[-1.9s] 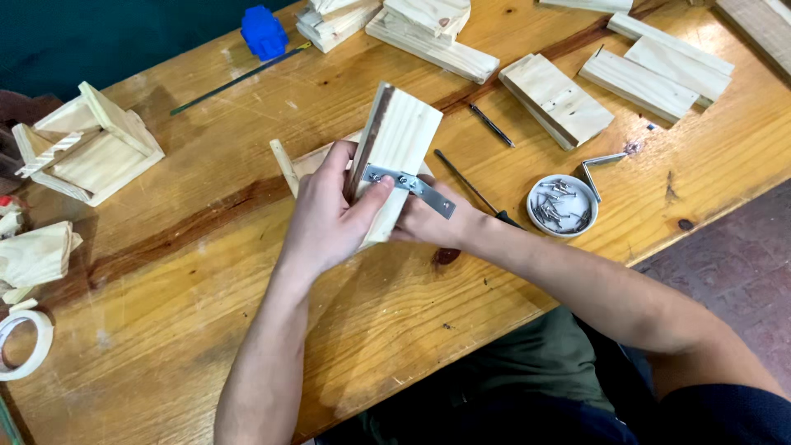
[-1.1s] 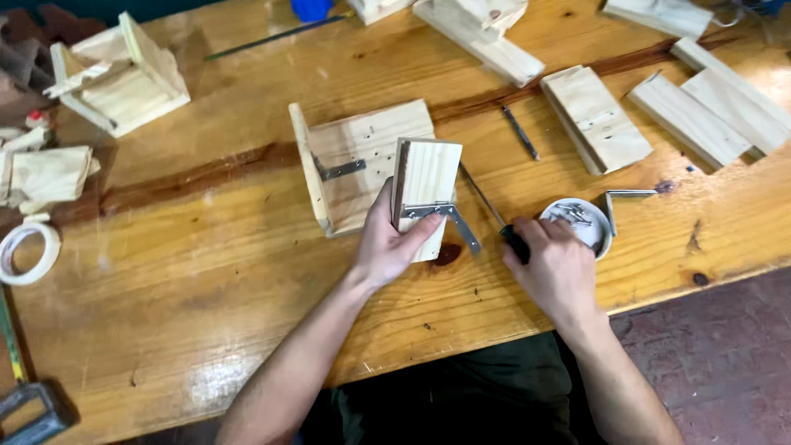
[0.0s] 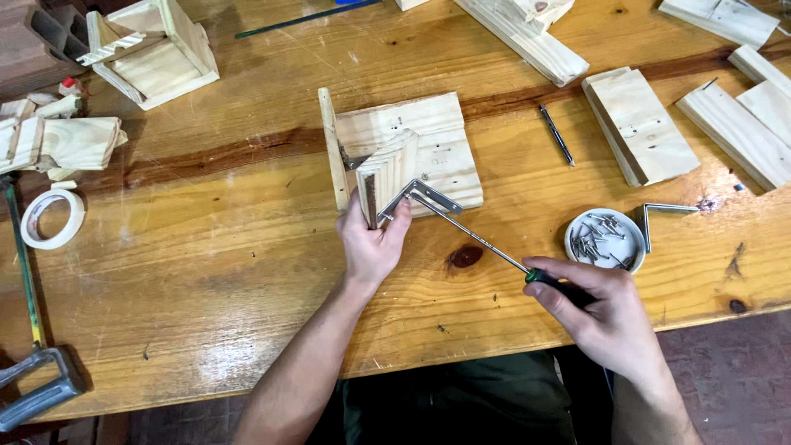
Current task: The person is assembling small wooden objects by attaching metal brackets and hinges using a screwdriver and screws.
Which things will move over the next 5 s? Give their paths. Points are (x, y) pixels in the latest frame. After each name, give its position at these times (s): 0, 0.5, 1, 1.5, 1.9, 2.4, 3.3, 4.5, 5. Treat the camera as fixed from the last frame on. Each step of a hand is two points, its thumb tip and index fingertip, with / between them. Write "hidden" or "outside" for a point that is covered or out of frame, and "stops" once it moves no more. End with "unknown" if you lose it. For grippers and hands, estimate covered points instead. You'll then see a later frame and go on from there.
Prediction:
left hand: (405, 201)/(388, 185) (402, 200)/(388, 183) (398, 198)/(382, 168) (399, 199)/(384, 170) (401, 198)/(385, 168) (400, 199)/(386, 169) (391, 196)/(377, 160) (395, 196)/(376, 169) (398, 197)/(376, 167)
right hand: (532, 289)/(524, 266) (537, 271)/(516, 262) (528, 272)/(537, 248) (530, 276)/(533, 265) (539, 273)/(538, 267) (531, 279)/(538, 267) (531, 268)/(534, 254) (539, 286)/(535, 268) (547, 275)/(539, 258)

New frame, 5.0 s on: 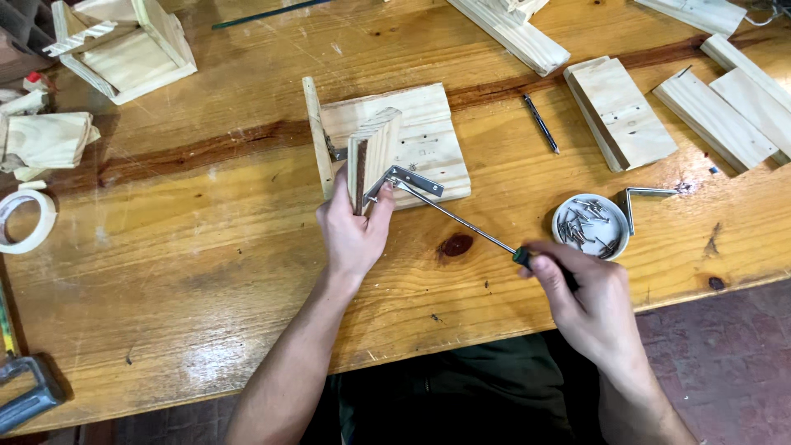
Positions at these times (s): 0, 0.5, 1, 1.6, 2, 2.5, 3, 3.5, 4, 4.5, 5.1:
small wooden plank with dark edge: (373, 157) (373, 158) (374, 170) (423, 185) (435, 195) (427, 191) (421, 193) (414, 182) (393, 162) (395, 161) (399, 167)
metal L-bracket: (395, 169) (394, 171) (407, 180) (443, 202) (446, 213) (451, 209) (449, 209) (441, 199) (412, 180) (412, 176) (409, 183)
green and black screwdriver: (502, 246) (502, 247) (528, 246) (512, 206) (503, 183) (503, 183) (503, 183) (521, 212) (491, 259) (505, 253) (511, 246)
small metal screw: (393, 182) (391, 186) (398, 187) (435, 210) (447, 219) (488, 232) (578, 212) hidden hidden hidden hidden
small metal screw: (372, 198) (370, 200) (372, 196) (412, 222) (422, 232) (418, 226) (414, 219) (407, 211) (382, 211) (387, 199) (391, 201)
left hand: (385, 187)/(363, 157) (382, 187)/(359, 154) (397, 192)/(378, 166) (429, 211)/(420, 189) (439, 222)/(433, 202) (439, 218)/(429, 200) (439, 217)/(430, 198) (420, 197)/(412, 185) (401, 186)/(385, 169) stops
right hand: (535, 259)/(526, 244) (531, 263)/(528, 254) (544, 269)/(549, 250) (515, 224)/(524, 211) (457, 224)/(456, 220) (480, 234)/(487, 234) (573, 218)/(583, 210) (525, 250)/(540, 219) (513, 280)/(510, 260) (526, 274)/(522, 252) (522, 268)/(534, 245)

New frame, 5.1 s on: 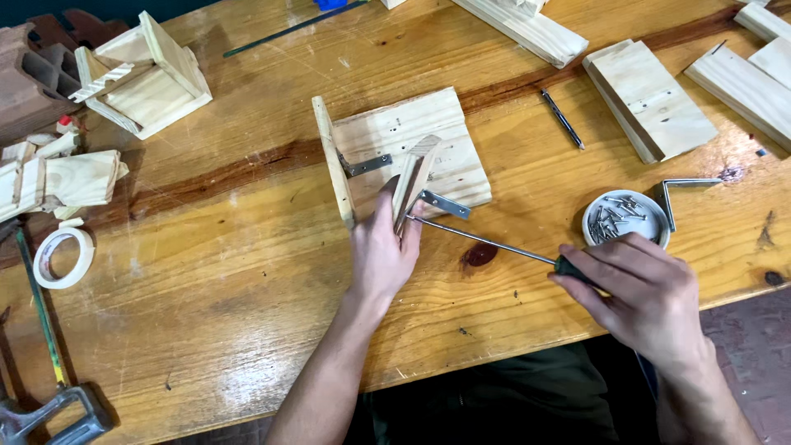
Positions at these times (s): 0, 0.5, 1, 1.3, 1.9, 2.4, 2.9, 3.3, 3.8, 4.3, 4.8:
green and black screwdriver: (539, 257) (536, 255) (530, 255) (528, 255) (529, 257) (529, 257) (533, 256) (533, 259) (528, 266) (526, 269) (538, 275)
left hand: (418, 206)/(402, 187) (417, 207)/(402, 191) (413, 204)/(398, 189) (410, 204)/(396, 195) (412, 206)/(394, 194) stops
right hand: (553, 279)/(564, 255) (563, 264)/(565, 256) (556, 270)/(558, 259) (538, 282)/(554, 251) (553, 282)/(548, 255) (567, 266)/(569, 288) (560, 266)/(562, 261) (562, 265)/(564, 269) (542, 291)/(553, 270) (539, 288)/(553, 268) (548, 299)/(548, 273)

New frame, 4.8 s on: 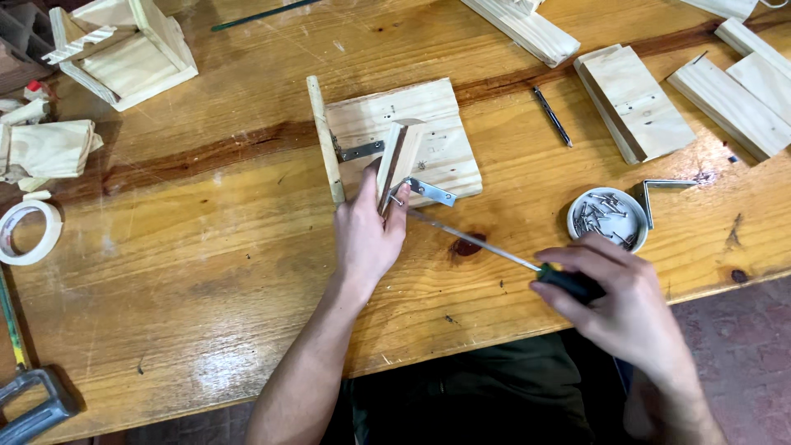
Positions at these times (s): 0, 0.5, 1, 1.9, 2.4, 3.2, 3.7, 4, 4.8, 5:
small wooden plank with dark edge: (400, 163) (442, 198) (452, 202) (448, 220) (482, 244) (474, 251) (465, 248) stops
metal L-bracket: (414, 184) (455, 219) (441, 224) (468, 234) (489, 257) (666, 229) (660, 188) (648, 186) (672, 188) (672, 188)
green and black screwdriver: (526, 265) (527, 211) stops
small metal screw: (395, 199) (429, 220) (448, 229) hidden hidden hidden hidden hidden hidden hidden
left hand: (405, 188)/(383, 183) (442, 217)/(437, 199) (447, 229)/(448, 209) (455, 226)/(446, 207) (495, 254)/(474, 218) (476, 260)/(471, 222) (665, 291)/(683, 249) (677, 284)/(679, 231) (545, 287)/(535, 247) (455, 290)/(430, 223)
right hand: (536, 287)/(537, 262) (528, 232)/(539, 221) (456, 238)/(455, 230) (571, 214)/(581, 212) (501, 298)/(511, 264) (732, 235)/(737, 231) (709, 189)/(722, 189) (689, 193)/(705, 185) (577, 248)/(574, 237) (511, 265)/(500, 224)

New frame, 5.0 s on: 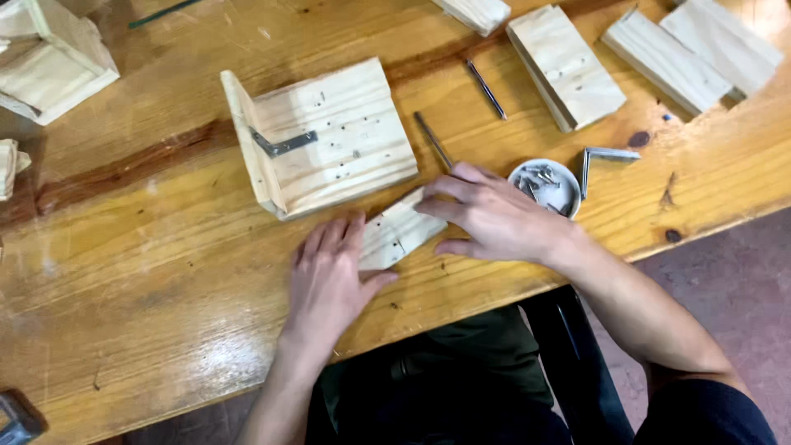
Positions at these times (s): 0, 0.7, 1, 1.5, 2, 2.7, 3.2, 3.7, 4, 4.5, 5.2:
small wooden plank with dark edge: (393, 231) (559, 101) (592, 36) (577, 50) (531, 68) (504, 73) (452, 104) stops
green and black screwdriver: (442, 155) (442, 155) (442, 155) (442, 155) (442, 155) (442, 155) (442, 155) (461, 189) (458, 178) (469, 175) (371, 128)
L-shaped wooden assembly with bracket: (318, 140) (318, 140) (318, 140) (318, 140) (320, 185) (324, 195) (326, 201) (340, 211) (342, 214) (379, 221) (396, 220)
stack of drilled wooden planks: (565, 67) (565, 67) (565, 67) (545, 81) (504, 97) (484, 95) (478, 109) stops
left hand: (391, 278)/(360, 214) (472, 170)/(436, 106) (448, 142)/(417, 95) (443, 147)/(412, 113) (443, 189)/(420, 145) (443, 203)/(429, 161) (405, 282)/(423, 225) (332, 230)/(330, 220) (344, 236)/(322, 205) (377, 246)/(369, 205) (381, 203)/(373, 193)
right hand: (438, 249)/(422, 210) (545, 167)/(595, 103) (563, 100)/(615, 50) (545, 120)/(598, 55) (506, 140)/(554, 68) (479, 130)/(541, 73) (444, 168)/(459, 146) (462, 217)/(484, 196) (472, 198)/(479, 179) (484, 153)/(567, 105) (345, 75)/(384, 43)

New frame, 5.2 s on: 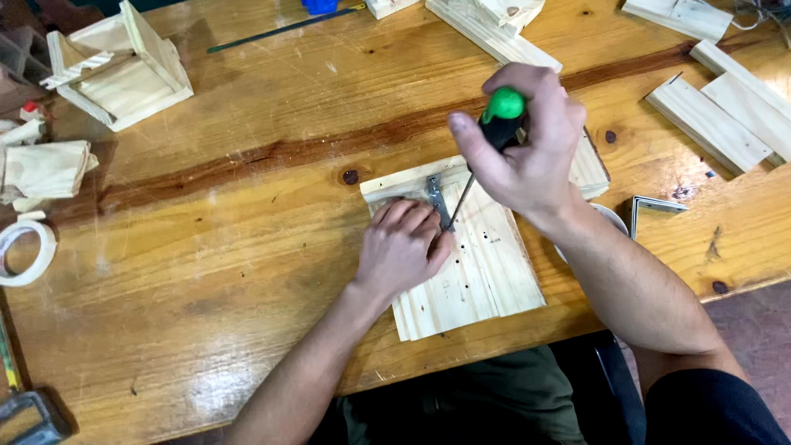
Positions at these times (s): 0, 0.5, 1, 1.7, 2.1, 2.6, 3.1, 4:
green and black screwdriver: (480, 161) (473, 154) (471, 153) (449, 158) (450, 170) (454, 160) (454, 165) (457, 172)
right hand: (455, 113)/(494, 89) (444, 119)/(470, 109) (442, 115)/(467, 106) (449, 116)/(435, 96) (446, 135)/(439, 98) (460, 107)/(429, 96) (464, 116)/(441, 99) (436, 151)/(448, 97)

